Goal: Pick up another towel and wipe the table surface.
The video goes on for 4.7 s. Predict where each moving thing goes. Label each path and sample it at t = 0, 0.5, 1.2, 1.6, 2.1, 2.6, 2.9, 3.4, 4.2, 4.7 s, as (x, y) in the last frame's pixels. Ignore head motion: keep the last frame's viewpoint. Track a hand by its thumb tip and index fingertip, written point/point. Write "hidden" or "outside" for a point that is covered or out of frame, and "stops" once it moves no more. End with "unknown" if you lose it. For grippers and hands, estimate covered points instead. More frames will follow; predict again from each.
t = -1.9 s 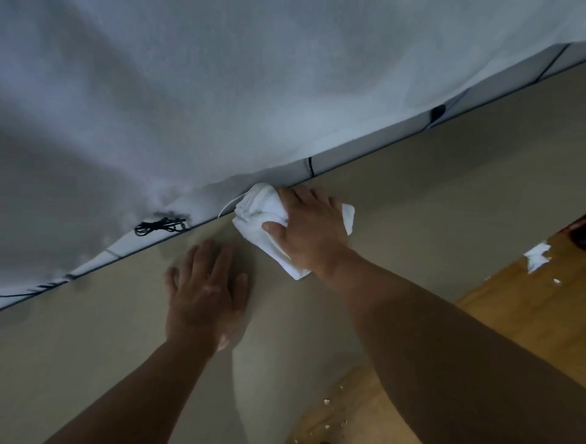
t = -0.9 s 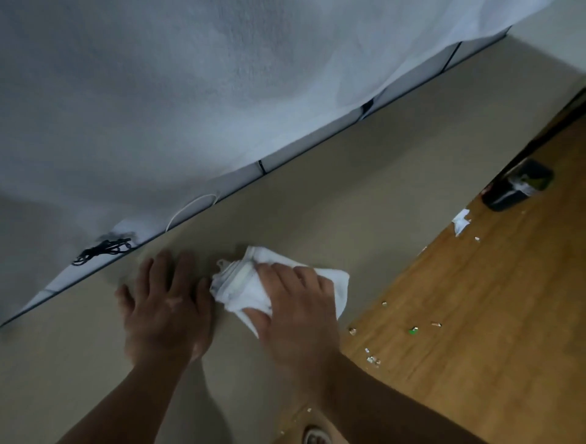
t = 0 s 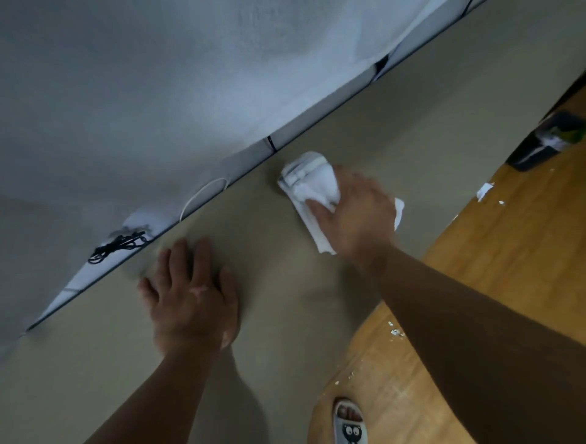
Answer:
white folded towel: (322, 196) (300, 315) (426, 163) (345, 289) (428, 157) (359, 188) (344, 181) (340, 144) (369, 117) (373, 116)
left hand: (223, 272)/(200, 248) (218, 275)/(202, 252) (223, 272)/(198, 249) (251, 266)/(229, 266) (286, 217)/(256, 197) (285, 214)/(255, 199) (281, 215)/(254, 198) stops
right hand: (312, 199)/(332, 178) (296, 322)/(310, 280) (415, 163)/(438, 145) (339, 303)/(350, 260) (423, 158)/(442, 133) (357, 195)/(372, 168) (344, 185)/(354, 155) (337, 150)/(347, 123) (363, 98)/(368, 78) (370, 106)/(374, 81)

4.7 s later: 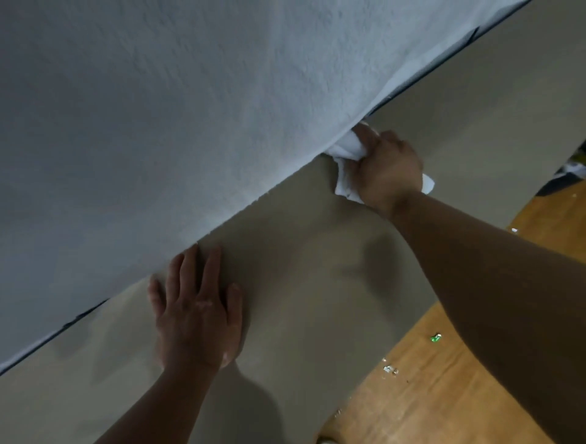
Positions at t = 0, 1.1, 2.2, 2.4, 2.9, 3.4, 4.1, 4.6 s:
white folded towel: (353, 165) (394, 249) (472, 166) (378, 232) (419, 126) (415, 129) (347, 163) (364, 140)
left hand: (231, 283)/(208, 254) (234, 281)/(209, 263) (310, 223)/(281, 199) stops
right hand: (349, 155)/(355, 126) (397, 262)/(411, 216) (473, 169)/(489, 135) (383, 246)/(386, 196) (423, 125)/(429, 93) (413, 131)/(426, 99) (343, 155)/(344, 128) (365, 130)/(369, 108)

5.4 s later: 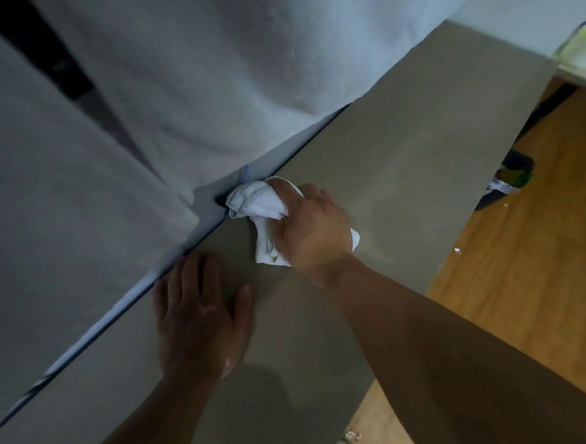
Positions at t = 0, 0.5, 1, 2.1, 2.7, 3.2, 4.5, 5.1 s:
white folded towel: (270, 215) (310, 174) (312, 166) (327, 164) (330, 263) (375, 153) (432, 170) (418, 177)
left hand: (238, 287)/(206, 266) (239, 284)/(205, 260) (240, 284)/(207, 257) (241, 285)/(205, 259) (254, 275)/(246, 244) (271, 266)/(252, 232) (324, 228)/(301, 200) (326, 227)/(301, 199)
right hand: (279, 219)/(276, 182) (312, 148)/(319, 140) (311, 167)/(316, 139) (329, 167)/(333, 140) (340, 270)/(339, 227) (377, 154)/(383, 122) (438, 171)/(448, 140) (421, 187)/(436, 152)

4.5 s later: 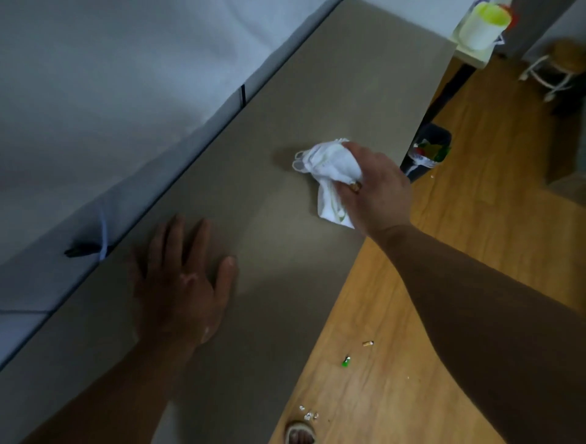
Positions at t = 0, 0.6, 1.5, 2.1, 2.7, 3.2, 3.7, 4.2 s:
white folded towel: (334, 176) (320, 186) (320, 136) (259, 244) (278, 129) (254, 182) (205, 208) (217, 172)
left hand: (222, 257)/(197, 225) (224, 255)/(196, 223) (224, 255)/(197, 223) (218, 254)/(199, 222) (216, 249)/(193, 216) (212, 251)/(179, 226) (189, 253)/(153, 238) (205, 232)/(172, 210)
right hand: (339, 177)/(346, 143) (325, 196)/(335, 157) (328, 139)/(331, 106) (267, 253)/(267, 207) (277, 117)/(279, 92) (263, 191)/(258, 151) (207, 210)/(194, 174) (209, 161)/(202, 132)

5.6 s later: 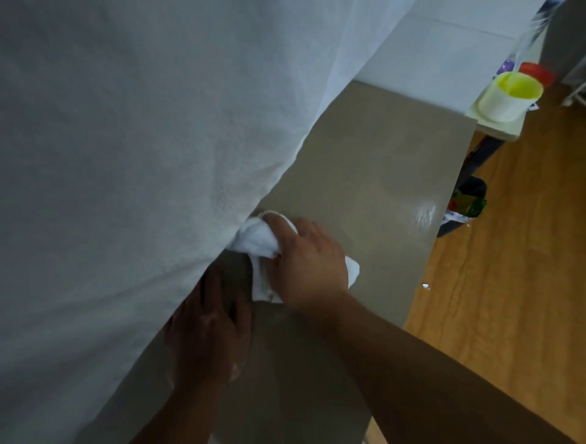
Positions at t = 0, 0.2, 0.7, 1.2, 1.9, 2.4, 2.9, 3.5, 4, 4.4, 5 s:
white folded towel: (266, 252) (276, 218) (287, 197) (294, 307) (323, 178) (318, 319) (395, 155) (359, 248) (356, 284) (388, 189) (378, 168)
left hand: (232, 290)/(206, 270) (234, 294)/(203, 272) (236, 296)/(206, 276) (235, 301)/(209, 268) (237, 294)/(209, 271) (257, 281)/(240, 253) (283, 263)/(255, 234) (284, 263)/(256, 238) (282, 262)/(260, 237) (282, 264)/(258, 235) (283, 256)/(256, 235)
right hand: (270, 251)/(270, 217) (275, 207)/(284, 185) (285, 169)/(287, 155) (301, 312)/(297, 268) (323, 177)/(329, 159) (329, 321)/(323, 280) (401, 153)/(404, 126) (363, 255)/(371, 216) (358, 284)/(365, 245) (392, 190)/(398, 162) (386, 175)/(390, 141)

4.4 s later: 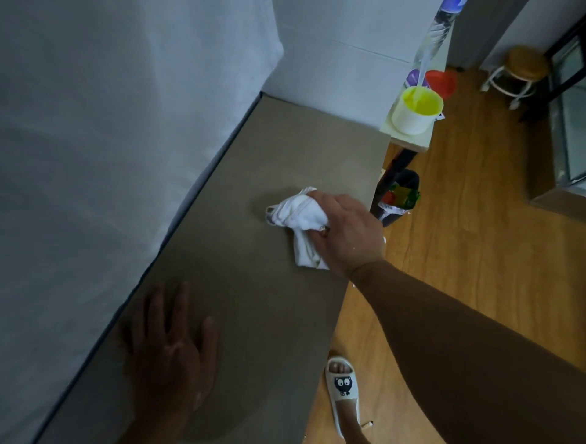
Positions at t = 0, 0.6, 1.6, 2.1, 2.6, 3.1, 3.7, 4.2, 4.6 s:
white folded towel: (305, 222) (295, 200) (213, 216) (221, 189) (256, 106) (300, 116) (321, 189) (299, 137) (277, 171)
left hand: (201, 318)/(174, 288) (200, 311)/(172, 288) (195, 277)/(171, 262) (193, 285)/(169, 271) (271, 205)/(252, 184) (271, 203)/(250, 185) (272, 206)/(250, 187) (267, 203)/(248, 186) (261, 203)/(243, 190)
right hand: (308, 223)/(313, 193) (304, 205)/(304, 171) (216, 221)/(211, 188) (220, 188)/(215, 164) (264, 101)/(261, 82) (305, 120)/(302, 94) (326, 191)/(322, 163) (305, 134)/(300, 115) (286, 176)/(276, 146)

